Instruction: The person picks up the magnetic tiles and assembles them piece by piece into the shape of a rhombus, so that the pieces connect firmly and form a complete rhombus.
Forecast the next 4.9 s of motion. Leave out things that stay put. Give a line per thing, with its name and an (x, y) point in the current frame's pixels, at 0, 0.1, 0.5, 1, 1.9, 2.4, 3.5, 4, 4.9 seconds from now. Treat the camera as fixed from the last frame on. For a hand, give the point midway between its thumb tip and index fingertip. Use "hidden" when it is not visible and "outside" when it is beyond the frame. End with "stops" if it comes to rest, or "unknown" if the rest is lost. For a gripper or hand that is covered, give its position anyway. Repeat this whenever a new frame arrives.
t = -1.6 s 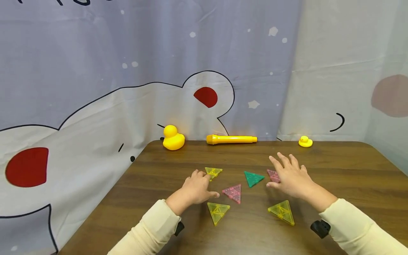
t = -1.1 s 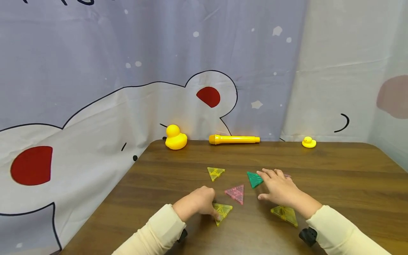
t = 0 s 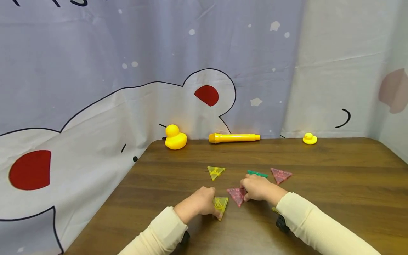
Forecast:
yellow triangular magnetic tile: (221, 206) (219, 204) (217, 194) (226, 194) (226, 194) (226, 193) (226, 193) (228, 191) (232, 191)
yellow triangular magnetic tile: (274, 209) (274, 209) (274, 209) (274, 209) (274, 209) (287, 204) (252, 195) (235, 199) (239, 199)
left hand: (215, 206) (214, 202) (213, 186) (224, 185) (227, 183) (228, 184) (227, 185) (228, 185) (236, 186)
right hand: (241, 195) (241, 197) (241, 200) (246, 197) (275, 200) (283, 209) (251, 196) (234, 196) (244, 192)

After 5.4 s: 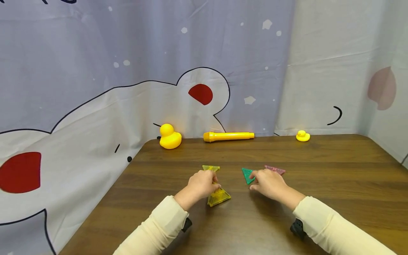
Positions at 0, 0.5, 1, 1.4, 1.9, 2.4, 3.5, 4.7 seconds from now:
yellow triangular magnetic tile: (215, 191) (197, 190) hidden hidden hidden hidden (187, 182) (187, 182)
yellow triangular magnetic tile: (219, 197) (201, 194) (190, 182) stops
green triangular magnetic tile: (248, 175) (250, 175) (250, 175) (249, 175) (248, 178) (249, 186) stops
yellow triangular magnetic tile: (211, 169) (211, 169) (211, 169) (211, 169) (214, 171) (224, 179) (241, 187) (241, 187)
pink triangular magnetic tile: (275, 170) (275, 170) (275, 170) (275, 170) (275, 170) (275, 170) (272, 171) (252, 190)
left hand: (216, 184) (198, 182) (195, 171) (208, 168) (210, 170) (219, 173) (240, 176) (241, 178)
right hand: (247, 183) (253, 176) (252, 174) (251, 176) (252, 179) (253, 187) (270, 179) (251, 186)

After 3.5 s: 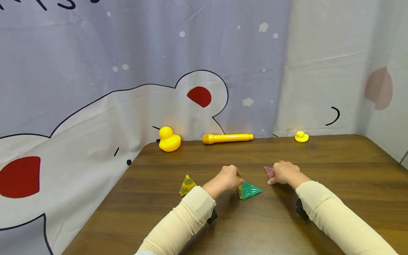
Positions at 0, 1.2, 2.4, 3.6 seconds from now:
yellow triangular magnetic tile: (186, 184) (186, 184) (190, 184) (226, 187)
yellow triangular magnetic tile: (189, 186) (189, 186) (189, 188) (225, 192)
yellow triangular magnetic tile: (240, 189) (240, 189) (253, 189) (254, 191)
pink triangular magnetic tile: (270, 173) (251, 193) (262, 194) (250, 181)
left hand: (240, 178) (240, 180) (188, 182) (224, 187)
right hand: (269, 180) (250, 188) (256, 184) (253, 185)

